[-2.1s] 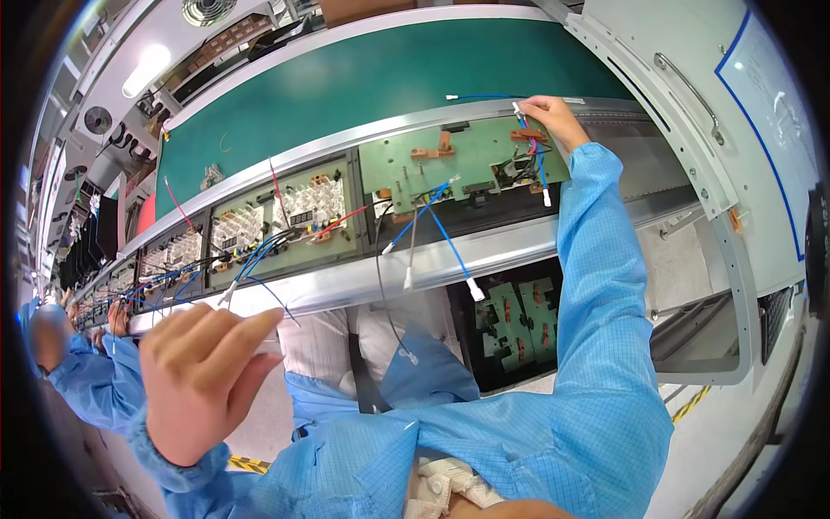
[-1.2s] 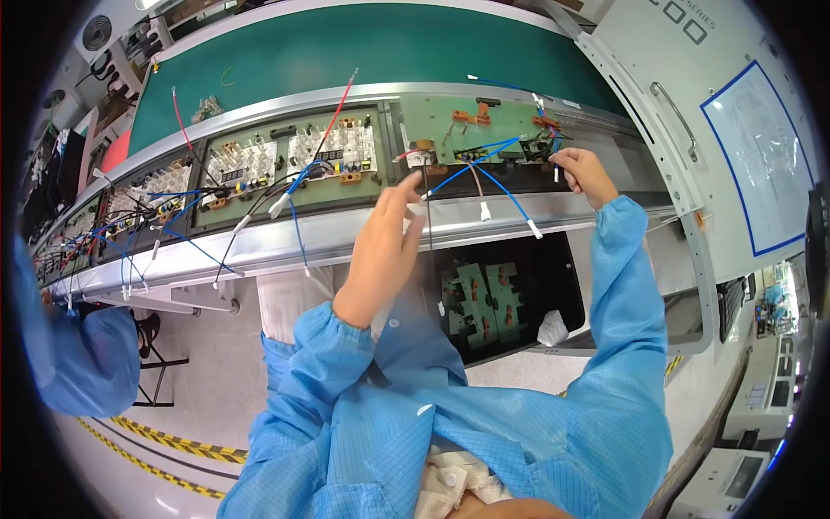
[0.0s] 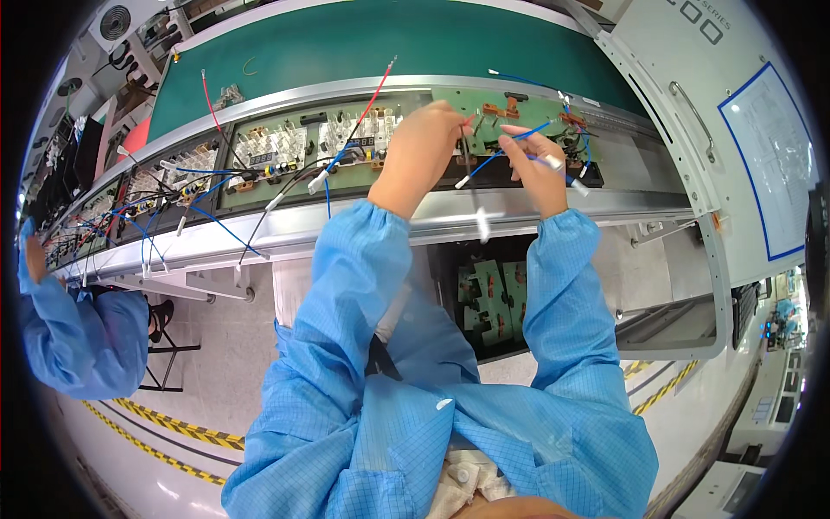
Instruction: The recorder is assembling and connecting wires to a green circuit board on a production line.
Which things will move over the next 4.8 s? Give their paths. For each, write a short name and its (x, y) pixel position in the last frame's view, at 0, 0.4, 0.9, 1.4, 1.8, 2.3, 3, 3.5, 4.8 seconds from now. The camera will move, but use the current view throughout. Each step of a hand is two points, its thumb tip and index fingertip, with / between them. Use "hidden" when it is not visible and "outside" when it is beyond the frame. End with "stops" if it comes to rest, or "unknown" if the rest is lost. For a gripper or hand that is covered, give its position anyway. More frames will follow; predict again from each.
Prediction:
bunch of blue, red, brown and black wires: (506, 148) (500, 138) (388, 151) (256, 180) (211, 189) (159, 210) (126, 204) (105, 207) (95, 234)
left hand: (464, 129)/(465, 123) (468, 143)/(460, 136) (313, 182)/(311, 182) (187, 217)/(190, 206) (139, 230)/(142, 224) (90, 252)/(94, 247) (73, 242)/(77, 232) (53, 244)/(43, 235) unknown
right hand: (501, 140)/(502, 128) (484, 147)/(484, 151) (319, 180)/(324, 177) (194, 216)/(202, 217) (145, 229)/(158, 233) (97, 255)/(106, 259) (62, 263)/(67, 268) (57, 269)/(61, 269) (43, 304)/(48, 309)

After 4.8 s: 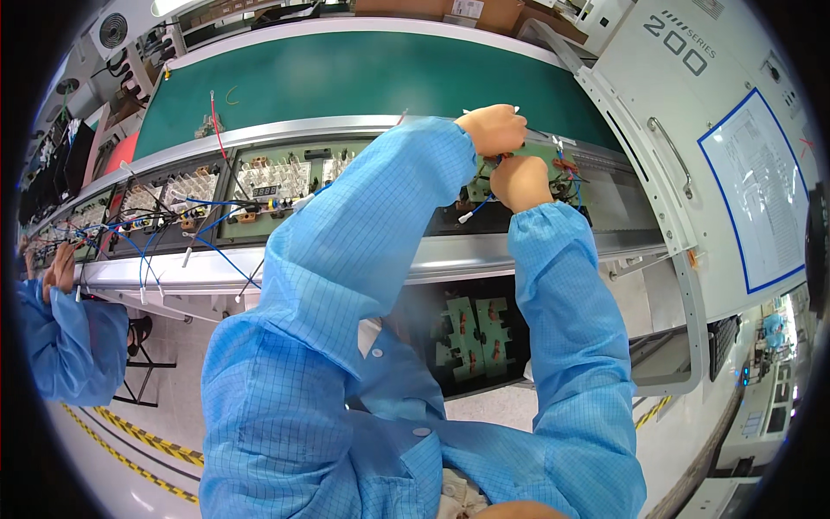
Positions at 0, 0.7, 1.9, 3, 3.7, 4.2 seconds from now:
bunch of blue, red, brown and black wires: (506, 152) (518, 128) (416, 125) (163, 139) stops
left hand: (505, 140)/(502, 139) (528, 131)/(519, 127) (251, 130)/(242, 128) unknown
right hand: (503, 178)/(509, 186) (545, 81)/(546, 84) (359, 55)/(354, 61) unknown

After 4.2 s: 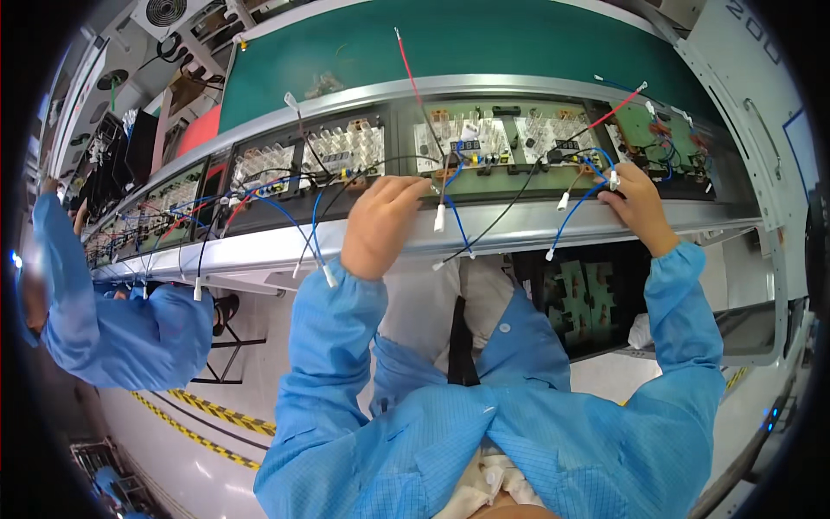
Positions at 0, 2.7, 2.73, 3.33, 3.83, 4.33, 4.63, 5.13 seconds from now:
green carrier with two white circuit boards: (510, 149) (508, 189) (508, 189) (508, 189) (508, 189) (506, 191) (496, 194) (497, 193)
left hand: (415, 208)/(427, 193) (412, 279)/(418, 266) (411, 281)/(417, 268) (411, 282)/(420, 267) (421, 287)/(427, 271) (426, 290)/(433, 272) (450, 293)/(454, 278) (505, 304)/(492, 295)
right hand: (611, 197)/(612, 181) (620, 166)/(596, 160) (618, 165)/(594, 161) unknown

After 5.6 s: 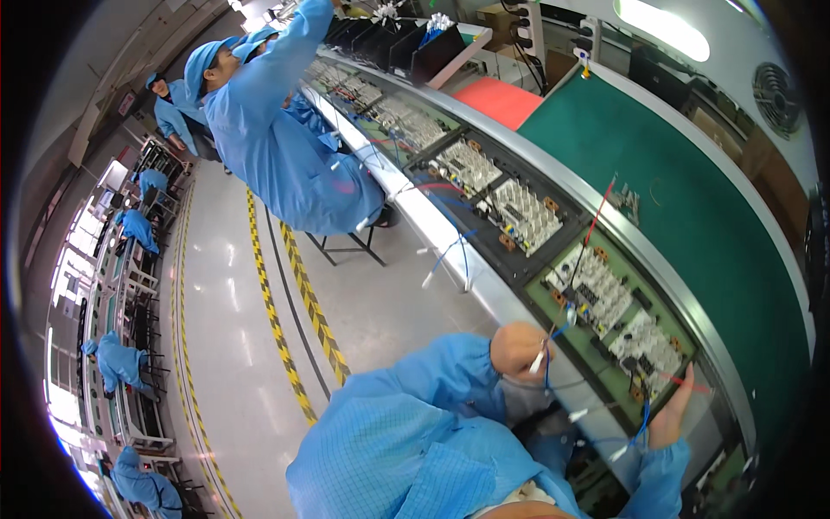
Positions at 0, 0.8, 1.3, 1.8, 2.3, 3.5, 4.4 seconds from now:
green carrier with two white circuit boards: (615, 315) (612, 306) (608, 302) (608, 303) (604, 304) (608, 307) (608, 347)
left hand: (546, 360)/(547, 358) (511, 299)/(513, 301) (492, 284)/(500, 284) (474, 312)/(484, 308) (471, 321)/(479, 321) (412, 311)/(422, 312) (389, 157)/(378, 161)
right hand: (690, 362)/(671, 348) (691, 351)/(671, 338) (681, 341)/(659, 327) (678, 338)/(657, 323) (676, 336)/(655, 322) (669, 338)/(655, 328) (673, 404)/(662, 392)

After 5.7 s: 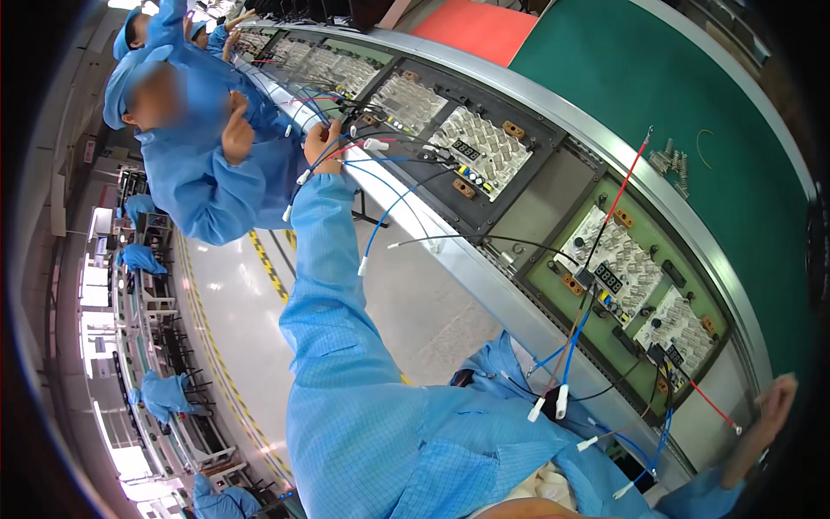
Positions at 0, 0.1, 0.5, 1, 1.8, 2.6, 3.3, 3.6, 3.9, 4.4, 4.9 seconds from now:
black carrier with two white circuit boards: (445, 132) (457, 129) (450, 124) (457, 123) (456, 124) (466, 117) (469, 117) (463, 114) (460, 112) (454, 109) (441, 111)
left hand: (333, 122)/(330, 129) (340, 120)/(335, 123) (355, 114)/(352, 111) (348, 110)/(344, 114) (338, 100)/(336, 114) (359, 143)/(335, 135) (437, 164)/(439, 147) (443, 159)/(448, 152) (439, 156)/(443, 150) (430, 150)/(436, 142) (414, 147)/(414, 138)

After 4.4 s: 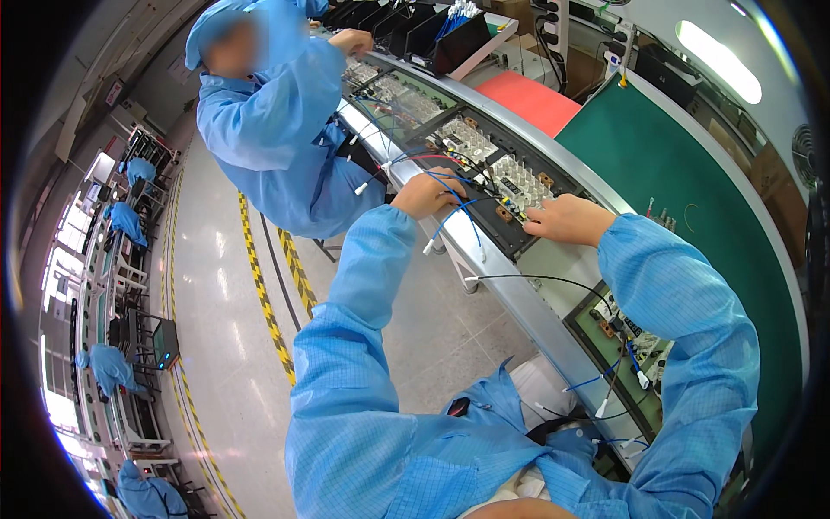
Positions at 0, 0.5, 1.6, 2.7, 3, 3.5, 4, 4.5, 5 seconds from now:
black carrier with two white circuit boards: (489, 169) (475, 167) (498, 236) (467, 175) stops
left hand: (455, 201)/(462, 196) (441, 195)/(443, 187) (475, 326)/(489, 319) (452, 191)/(462, 167) (461, 175)/(461, 158) (463, 183)/(457, 151) stops
right hand: (549, 227)/(541, 223) (531, 220)/(523, 217) (688, 497)/(699, 486) (653, 500)/(659, 488) stops

